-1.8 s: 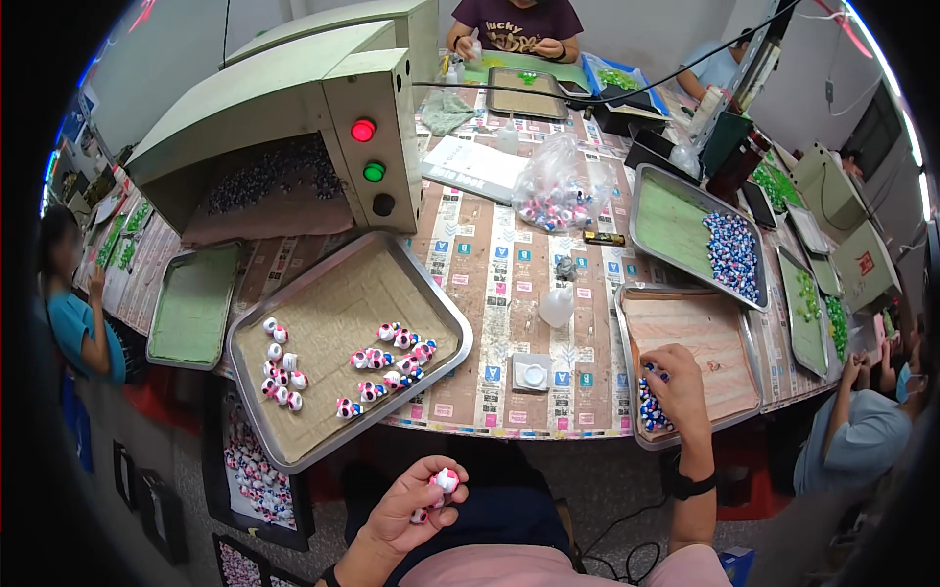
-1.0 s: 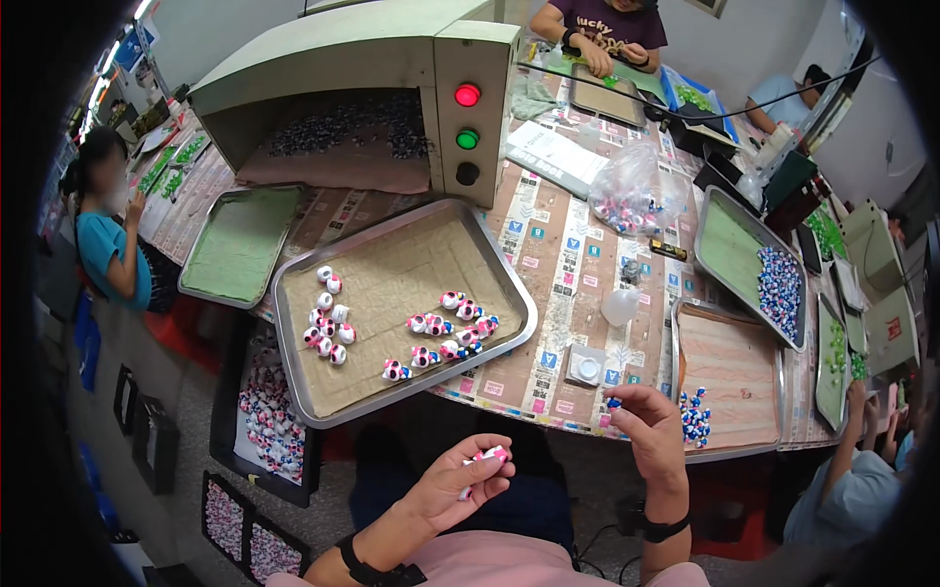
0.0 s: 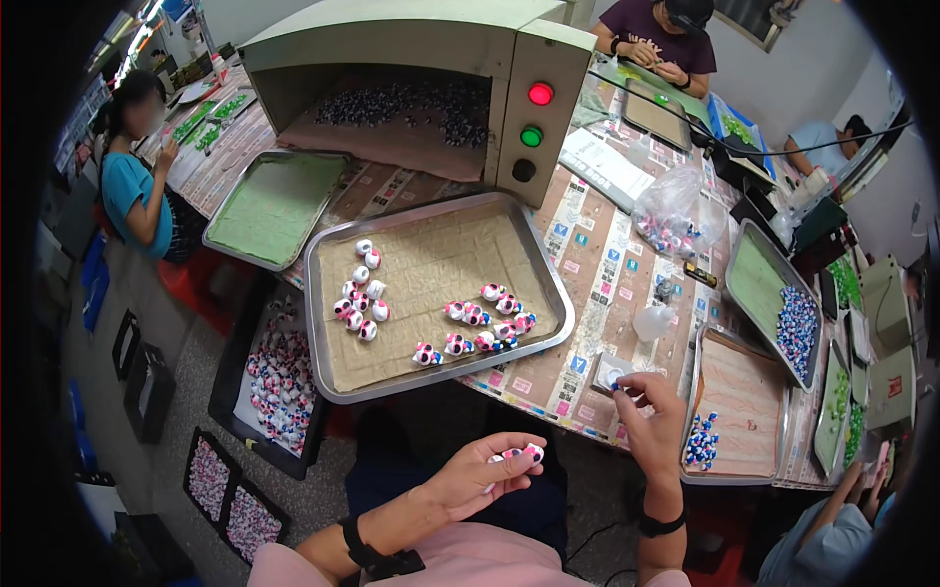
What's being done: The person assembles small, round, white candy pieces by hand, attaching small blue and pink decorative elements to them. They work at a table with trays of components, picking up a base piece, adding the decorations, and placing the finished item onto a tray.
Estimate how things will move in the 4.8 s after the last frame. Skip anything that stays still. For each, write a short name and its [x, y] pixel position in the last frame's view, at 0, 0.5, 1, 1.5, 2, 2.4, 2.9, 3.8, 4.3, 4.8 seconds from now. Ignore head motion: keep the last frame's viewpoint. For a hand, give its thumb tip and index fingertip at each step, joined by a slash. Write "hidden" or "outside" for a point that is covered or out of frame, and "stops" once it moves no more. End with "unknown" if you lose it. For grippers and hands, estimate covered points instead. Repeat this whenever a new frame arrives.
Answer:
white and pink round piece: [533, 453] [540, 448] [540, 456] [434, 328] [439, 323] stops
white and pink round piece: hidden hidden [517, 454] [413, 332] [392, 332] [465, 424] [527, 441] [546, 441] [547, 447] [544, 438]
small blue decorative piece: [617, 387] [556, 451] [552, 460] [446, 331] stops
small blue decorative piece: hidden hidden hidden hidden hidden hidden [660, 419] [603, 408] [560, 446] [558, 440]
left hand: [525, 454]/[540, 442] [526, 449]/[540, 437] [531, 456]/[540, 444] [438, 337]/[433, 318] [407, 336]/[408, 325] [458, 417]/[473, 403] [515, 440]/[536, 426] [534, 445]/[550, 429] [539, 454]/[547, 435] [537, 440]/[544, 422]
right hand: [621, 397]/[622, 385] [560, 462]/[564, 445] [554, 469]/[557, 449] [601, 453]/[603, 442] [720, 438]/[725, 425] [711, 423]/[715, 412] [663, 422]/[665, 411] [607, 416]/[611, 404] [564, 454]/[568, 441] [572, 458]/[576, 437]

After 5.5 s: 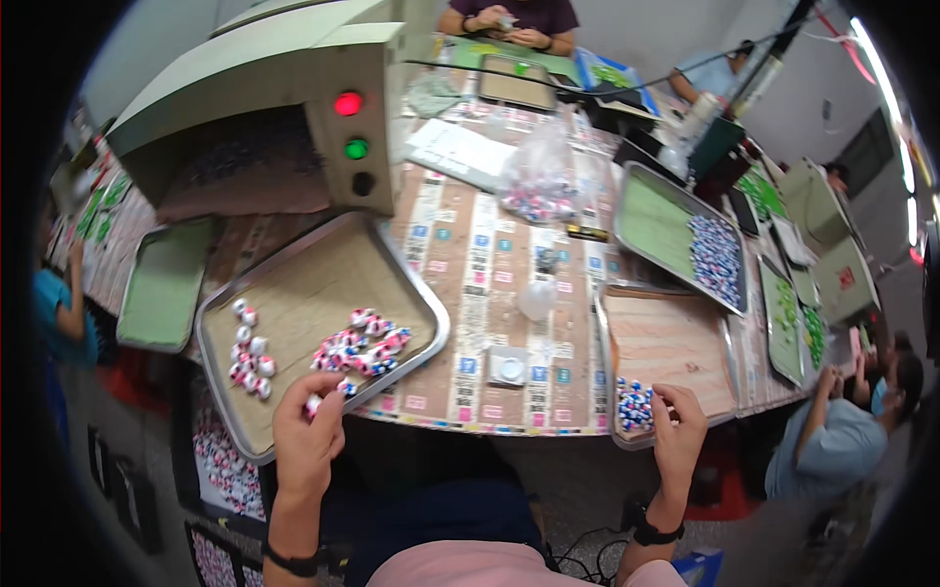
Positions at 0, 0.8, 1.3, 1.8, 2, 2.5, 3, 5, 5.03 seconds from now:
white and pink round piece: [314, 405] [437, 475] [439, 464] [448, 476] [448, 478] [453, 470] [458, 468] hidden hidden
white and pink round piece: hidden [406, 512] [408, 505] [412, 509] [414, 513] hidden hidden [413, 485] [416, 486]
small blue decorative piece: hidden [630, 387] [544, 407] [536, 379] [524, 369] [516, 373] [469, 462] hidden hidden
left hand: [338, 401]/[339, 383] [433, 476]/[450, 461] [423, 463]/[445, 445] [432, 473]/[447, 456] [440, 480]/[453, 459] [444, 476]/[457, 455] [450, 477]/[456, 452] [419, 496]/[421, 468] [423, 500]/[425, 470]
right hand: [654, 401]/[654, 389] [635, 386]/[627, 376] [553, 415]/[546, 396] [541, 388]/[540, 372] [531, 376]/[528, 364] [525, 383]/[520, 370] [476, 469]/[471, 449] [631, 393]/[630, 380] [628, 392]/[626, 379]

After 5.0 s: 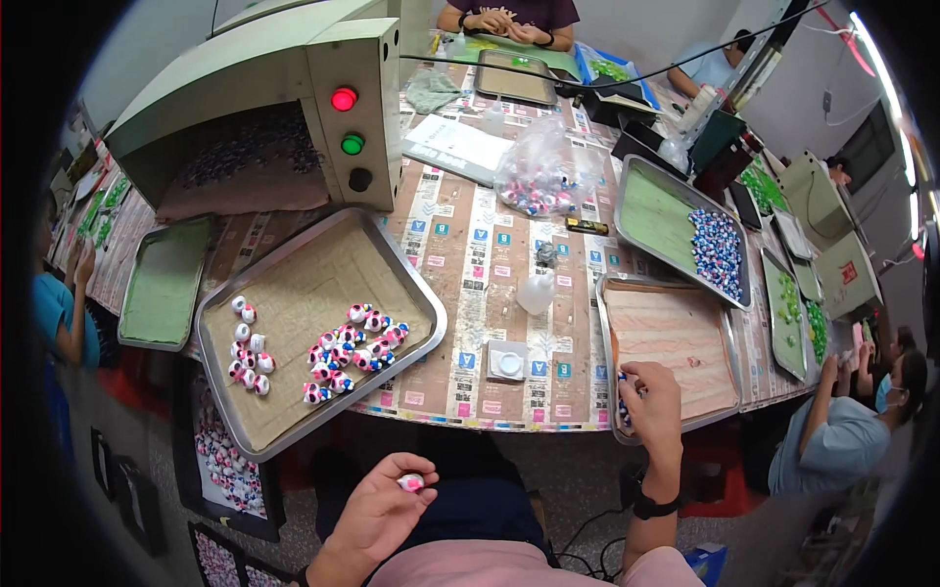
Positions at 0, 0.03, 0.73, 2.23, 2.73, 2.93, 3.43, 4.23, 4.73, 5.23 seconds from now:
white and pink round piece: [411, 481] [415, 483] [436, 479] [441, 467] [445, 472] [446, 475] [369, 409] hidden hidden hidden
small blue decorative piece: [623, 377] [622, 376] [627, 371] [500, 404] [459, 469] [457, 472] [380, 404] hidden hidden hidden
left hand: [418, 493]/[420, 464] [422, 496]/[424, 466] [430, 480]/[446, 464] [429, 473]/[443, 451] [439, 481]/[443, 457] [443, 485]/[443, 458] [376, 422]/[364, 403] [279, 372]/[255, 342] [273, 371]/[259, 347] [274, 365]/[263, 343]
right hand: [633, 386]/[631, 373] [629, 385]/[628, 372] [632, 376]/[631, 364] [510, 412]/[508, 399] [466, 475]/[460, 458] [463, 483]/[458, 464] [466, 468]/[457, 446] [470, 474]/[460, 461] [484, 472]/[477, 460] [518, 455]/[512, 442]

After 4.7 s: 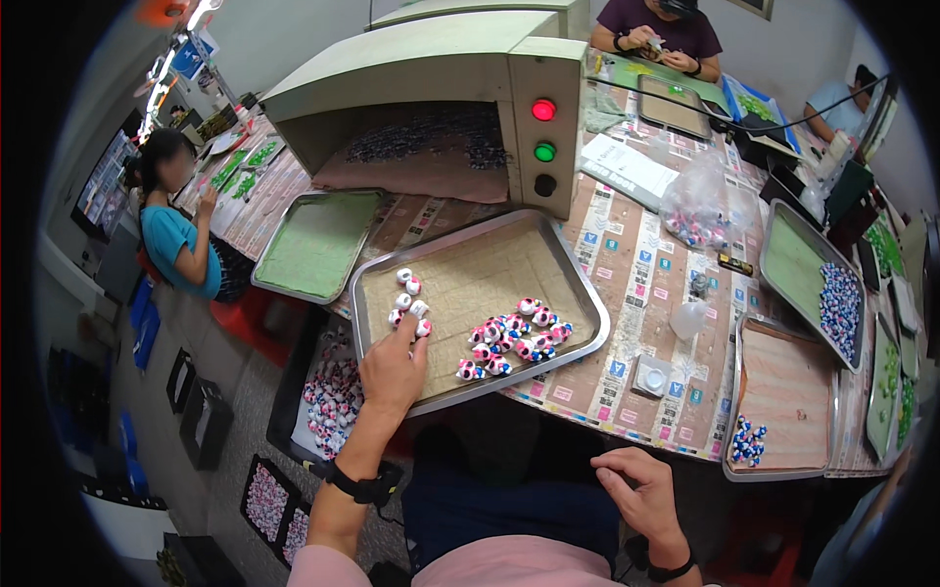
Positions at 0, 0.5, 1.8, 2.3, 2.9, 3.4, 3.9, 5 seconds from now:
white and pink round piece: hidden hidden [567, 448] [571, 459] [579, 468] [579, 457] [580, 462] [430, 377]
white and pink round piece: hidden hidden hidden hidden hidden [547, 465] [549, 465] [407, 382]
small blue decorative piece: hidden hidden hidden [674, 394] [661, 378] [604, 450] [596, 461] [441, 376]
left hand: [424, 342]/[416, 317] [425, 337]/[420, 314] [557, 457]/[575, 434] [565, 462]/[583, 450] [571, 471]/[588, 456] [572, 464]/[582, 445] [580, 473]/[581, 451] [421, 384]/[420, 363]
right hand: [601, 474]/[599, 461] [635, 466]/[635, 452] [707, 441]/[711, 423] [674, 404]/[677, 389] [665, 385]/[665, 374] [608, 458]/[612, 441] [595, 468]/[598, 450] [760, 434]/[765, 419]

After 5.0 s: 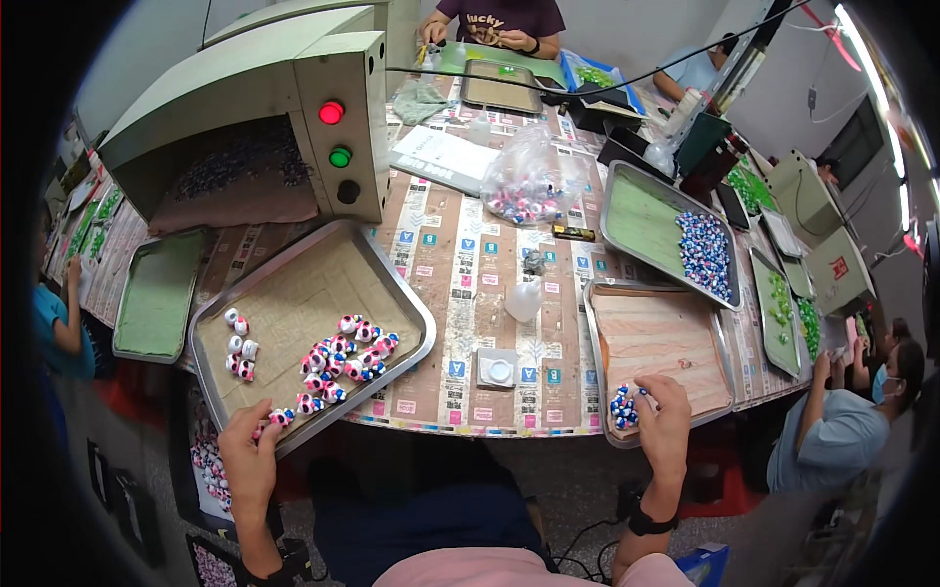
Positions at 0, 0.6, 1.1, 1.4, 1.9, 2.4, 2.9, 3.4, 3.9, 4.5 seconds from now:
white and pink round piece: [258, 430] [382, 475] [427, 472] [433, 474] [438, 467] [447, 461] [443, 473] [274, 396] stops
white and pink round piece: hidden hidden hidden hidden hidden hidden [419, 485] [328, 457] [250, 422] [385, 470]
small blue decorative piece: hidden [618, 380] [518, 379] [504, 366] [510, 370] [461, 457] [459, 469] [283, 391] stops
left hand: [273, 428]/[265, 406] [366, 477]/[381, 446] [423, 476]/[437, 453] [431, 478]/[442, 458] [433, 473]/[446, 450] [440, 472]/[446, 446] [441, 480]/[449, 456] [284, 406]/[272, 391] [271, 424]/[264, 405] [381, 468]/[397, 450]
right hand: [642, 394]/[643, 379] [612, 388]/[615, 372] [524, 390]/[519, 371] [515, 373]/[509, 361] [518, 376]/[512, 360] [469, 464]/[461, 445] [463, 477]/[454, 457] [550, 435]/[550, 416] [648, 401]/[651, 383] [625, 385]/[625, 375]

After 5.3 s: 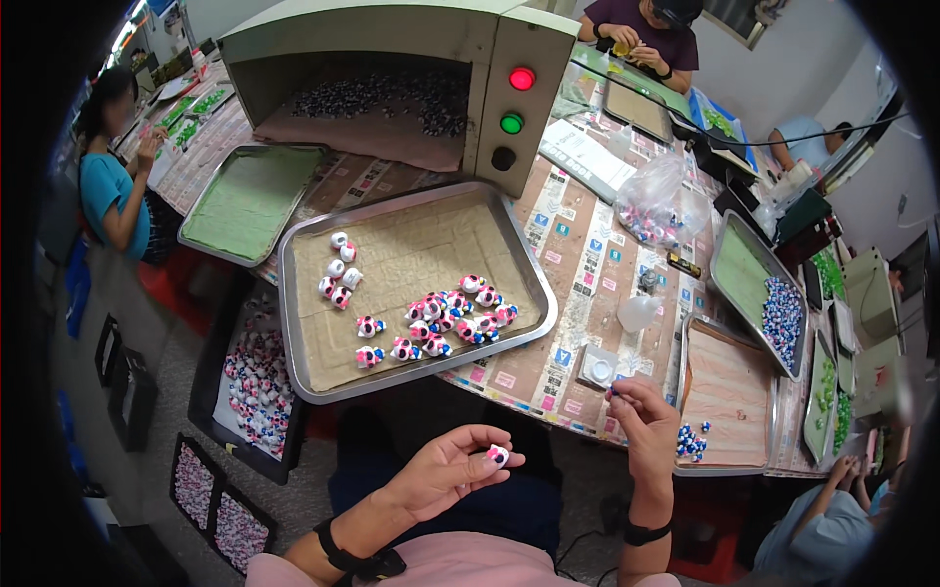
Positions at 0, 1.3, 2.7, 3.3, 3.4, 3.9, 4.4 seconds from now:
white and pink round piece: [496, 456] [501, 457] [345, 357] [343, 344] stops
white and pink round piece: hidden hidden hidden [414, 428] [435, 432] [463, 439] [473, 456]
small blue decorative piece: [611, 392] [519, 457] hidden hidden hidden hidden hidden
small blue decorative piece: hidden hidden hidden [701, 413] [690, 412] [615, 400] [606, 368]
left hand: [492, 458]/[507, 439] [492, 464]/[503, 439] [339, 373]/[335, 347] [428, 438]/[430, 421] [443, 438]/[455, 422] [456, 442]/[477, 421] [467, 456]/[487, 437]
right hand: [616, 400]/[618, 386] [523, 467]/[525, 448] [707, 437]/[710, 426] [702, 423]/[705, 411] [699, 421]/[699, 411] [623, 405]/[623, 394] [613, 374]/[613, 364]

